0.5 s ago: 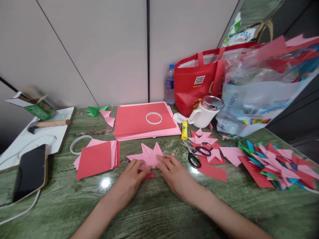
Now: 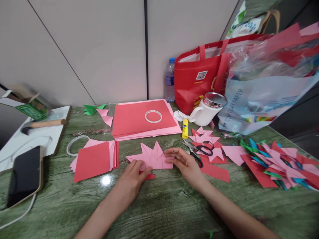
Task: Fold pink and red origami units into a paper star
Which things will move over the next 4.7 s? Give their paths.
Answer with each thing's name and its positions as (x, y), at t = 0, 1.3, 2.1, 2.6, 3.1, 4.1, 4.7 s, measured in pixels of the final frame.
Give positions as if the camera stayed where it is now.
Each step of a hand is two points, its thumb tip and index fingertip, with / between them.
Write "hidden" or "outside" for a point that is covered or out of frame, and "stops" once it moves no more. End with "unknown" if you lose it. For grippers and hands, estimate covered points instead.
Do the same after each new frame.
left hand: (138, 175)/(153, 169) (137, 174)/(151, 165) (98, 175)/(97, 164) (97, 176)/(96, 167) (98, 175)/(97, 169) (103, 166)/(101, 164) (142, 178)/(148, 174)
right hand: (172, 158)/(168, 153) (177, 164)/(168, 164) (181, 158)/(175, 156) (179, 159)/(173, 159) (177, 162)/(171, 162) (168, 168)/(156, 164) (165, 168)/(154, 162)

